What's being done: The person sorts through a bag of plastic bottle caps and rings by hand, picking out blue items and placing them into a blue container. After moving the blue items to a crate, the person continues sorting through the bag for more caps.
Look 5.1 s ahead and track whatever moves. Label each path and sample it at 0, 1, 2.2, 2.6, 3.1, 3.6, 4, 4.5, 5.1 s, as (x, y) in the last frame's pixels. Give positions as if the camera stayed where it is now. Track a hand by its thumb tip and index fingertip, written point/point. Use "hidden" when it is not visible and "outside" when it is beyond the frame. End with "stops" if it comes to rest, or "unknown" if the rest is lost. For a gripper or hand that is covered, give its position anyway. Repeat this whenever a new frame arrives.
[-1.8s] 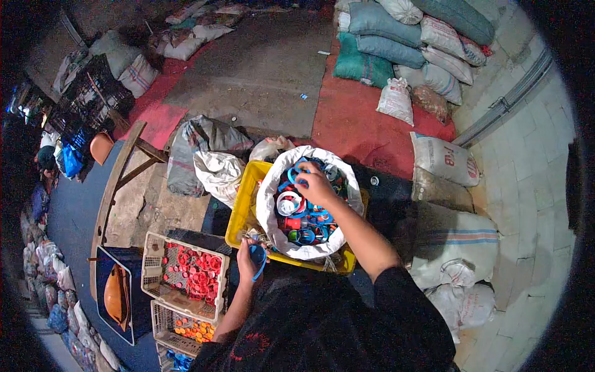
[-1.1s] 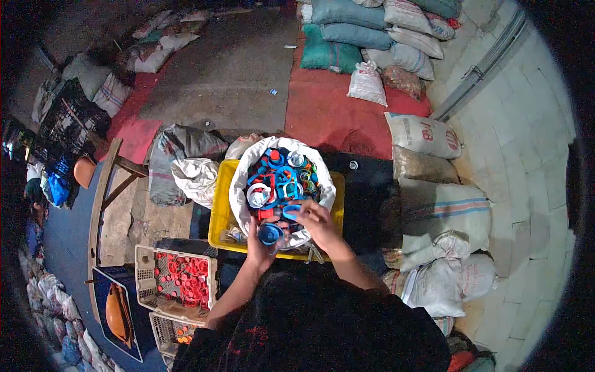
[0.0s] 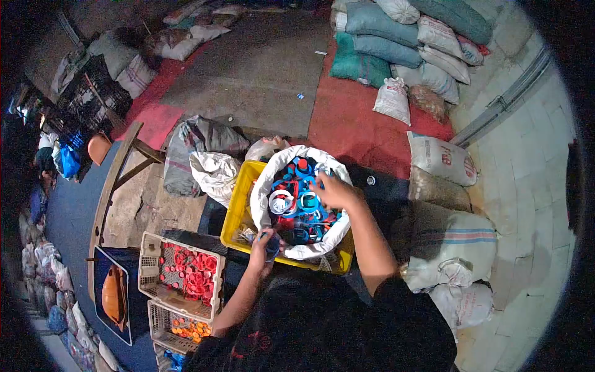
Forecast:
stack of blue plastic caps: (271, 246) (271, 244) (282, 232) (284, 237) (281, 233) (268, 249) stops
blue plastic cap: hidden (299, 178) (290, 224) (291, 226) hidden hidden hidden hidden hidden
left hand: (269, 232)/(273, 231) (268, 232)/(272, 233) (294, 232)/(289, 215) (277, 220)/(290, 225) (273, 213)/(289, 213) (273, 238)/(276, 240) (271, 237)/(277, 241) (272, 240)/(277, 241) (271, 242)/(276, 241)
right hand: (311, 188)/(318, 185) (312, 178)/(308, 177) (295, 219)/(296, 215) (287, 240)/(290, 211) (282, 241)/(283, 220) (305, 233)/(303, 227) (299, 229)/(300, 222) (322, 220)/(318, 211) (304, 237)/(306, 233)

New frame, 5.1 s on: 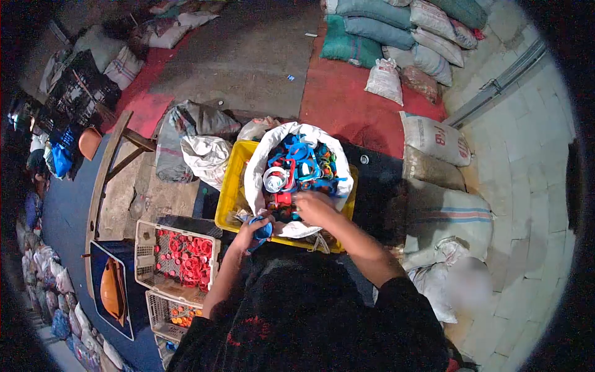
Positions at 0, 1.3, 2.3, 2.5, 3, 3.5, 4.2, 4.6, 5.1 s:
stack of blue plastic caps: (262, 230) (276, 227) (270, 220) (270, 219) (269, 219) (267, 208) (282, 204) (284, 209) (266, 218)
blue plastic cap: hidden hidden hidden hidden hidden (284, 147) (301, 192) (286, 206) hidden
left hand: (267, 219)/(272, 218) (266, 213)/(281, 215) (267, 211)/(270, 207) (266, 211)/(269, 206) (260, 209)/(268, 207) (250, 198)/(271, 195) (271, 190)/(290, 191) (272, 198)/(285, 198) (259, 210)/(267, 210)
right hand: (300, 213)/(301, 209) (303, 220)/(301, 205) (292, 207)/(287, 196) (324, 147)/(322, 144) (320, 159)/(320, 159) (286, 156)/(288, 150) (302, 203)/(304, 179) (289, 219)/(290, 196) (319, 210)/(320, 199)

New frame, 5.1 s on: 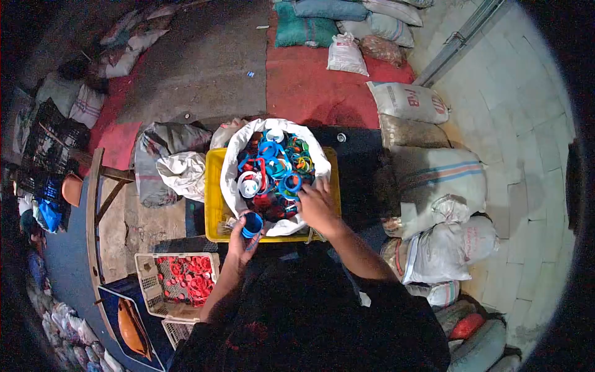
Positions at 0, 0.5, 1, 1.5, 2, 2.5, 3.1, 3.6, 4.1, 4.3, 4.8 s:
stack of blue plastic caps: (251, 224) (250, 225) (250, 225) (249, 225) (250, 213) (256, 202) (245, 222) (245, 223) (246, 222) (246, 222) (256, 215)
blue plastic ring: (291, 183) (298, 189) (281, 196) (284, 197) hidden hidden hidden hidden hidden hidden hidden
blue plastic cap: hidden hidden hidden (267, 155) (283, 156) (256, 196) hidden hidden hidden hidden hidden
left hand: (241, 218)/(250, 215) (240, 218)/(250, 217) (239, 218)/(249, 217) (238, 217)/(248, 214) (237, 204)/(247, 203) (242, 191)/(258, 189) (242, 223)/(242, 210) (241, 218)/(243, 212) (241, 215)/(244, 212) (241, 215)/(243, 212) (253, 209)/(254, 206)
right hand: (302, 203)/(300, 192) (301, 187)/(305, 181) (276, 196)/(277, 193) (267, 160)/(270, 151) (288, 155)/(287, 152) (265, 209)/(257, 189) (279, 201)/(273, 183) (284, 173)/(281, 163) (299, 191)/(293, 175) (302, 193)/(293, 173) (301, 176)/(293, 175)

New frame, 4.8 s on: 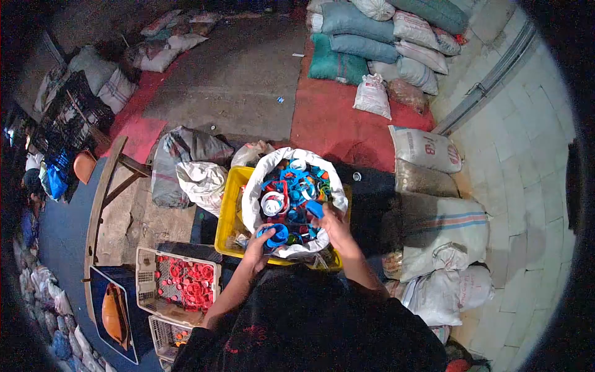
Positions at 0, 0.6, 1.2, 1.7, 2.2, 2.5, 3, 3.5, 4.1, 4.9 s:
stack of blue plastic caps: (274, 235) (281, 229) (265, 262) (263, 265) (265, 265) (264, 265) (260, 233) (239, 231) (237, 232) (264, 226)
blue plastic cap: (315, 209) (290, 228) hidden hidden hidden hidden hidden hidden hidden hidden
white plastic lid: (272, 204) (272, 204) (272, 204) (272, 204) (272, 204) (270, 213) (290, 235) stops
left hand: (273, 229)/(274, 226) (279, 229)/(282, 218) (262, 263)/(267, 251) (260, 265)/(265, 252) (262, 265)/(266, 253) (261, 265)/(265, 253) (257, 235)/(260, 221) (234, 228)/(238, 218) (233, 230)/(236, 218) (266, 226)/(259, 216)
right hand: (322, 207)/(315, 205) (283, 238)/(286, 214) (302, 228)/(303, 222) (292, 232)/(291, 228) (289, 224)/(295, 220) (281, 225)/(273, 211) (268, 207)/(267, 194) (281, 221)/(280, 210) (266, 208)/(264, 204) (303, 204)/(301, 199)

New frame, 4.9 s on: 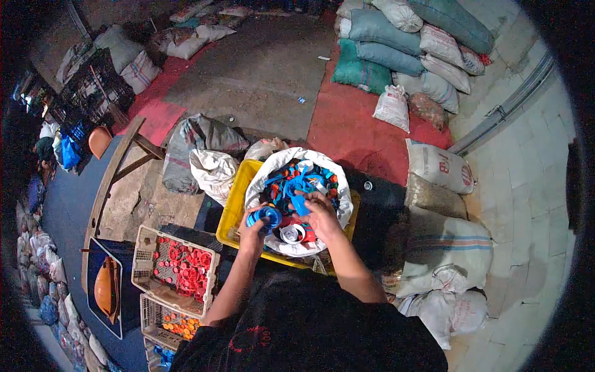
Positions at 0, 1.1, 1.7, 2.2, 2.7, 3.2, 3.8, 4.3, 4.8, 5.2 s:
stack of blue plastic caps: (265, 219) (267, 228) (263, 223) (262, 223) (262, 225) (263, 225) (283, 218) (279, 220) (268, 220) (268, 221)
blue plastic cap: (300, 204) (270, 228) hidden hidden hidden hidden hidden hidden hidden hidden
blue plastic cap: hidden hidden hidden hidden hidden (291, 177) (295, 217) hidden hidden hidden
left hand: (267, 220)/(262, 209) (268, 230)/(269, 219) (265, 226)/(265, 214) (263, 225)/(264, 215) (263, 227)/(265, 216) (265, 226)/(266, 216) (283, 225)/(284, 209) (278, 224)/(283, 211) (267, 222)/(268, 210) (267, 223)/(269, 211)
right hand: (307, 203)/(306, 197) (293, 182)/(296, 168) (281, 167)/(285, 161) (280, 173)/(286, 163) (280, 174)/(287, 162) (284, 183)/(289, 175) (304, 228)/(294, 221) (300, 233)/(287, 230) (289, 196)/(295, 188) (272, 174)/(274, 172)

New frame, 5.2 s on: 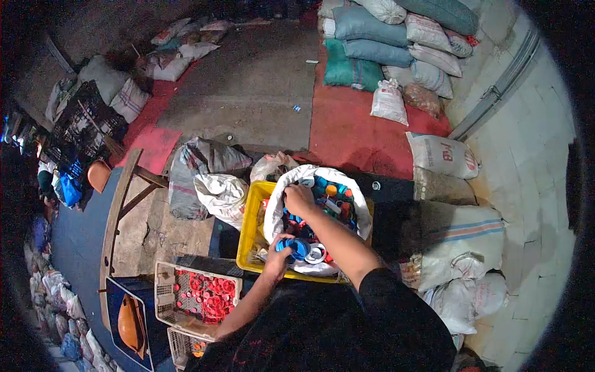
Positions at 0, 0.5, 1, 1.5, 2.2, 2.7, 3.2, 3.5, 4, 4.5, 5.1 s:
stack of blue plastic caps: (293, 248) (295, 248) (293, 244) (299, 236) (324, 239) (338, 249) (302, 282) (269, 340) outside outside outside
light blue plastic cap: hidden (292, 197) (315, 205) (337, 219) (339, 239) (359, 243) (317, 270) (275, 330) outside outside hidden
left hand: (292, 251)/(292, 238) (292, 250)/(293, 238) (292, 245)/(291, 233) (299, 238)/(294, 228) (327, 239)/(324, 229) (337, 260)/(333, 245) (306, 297)/(292, 288) (269, 356)/(258, 353) outside outside outside
right hand: (287, 197)/(289, 194) (287, 199)/(292, 194) (324, 210)/(322, 206) (333, 228)/(341, 215) (339, 251)/(333, 232) (352, 244)/(352, 234) (308, 272)/(305, 269) (267, 330)/(264, 327) outside outside outside

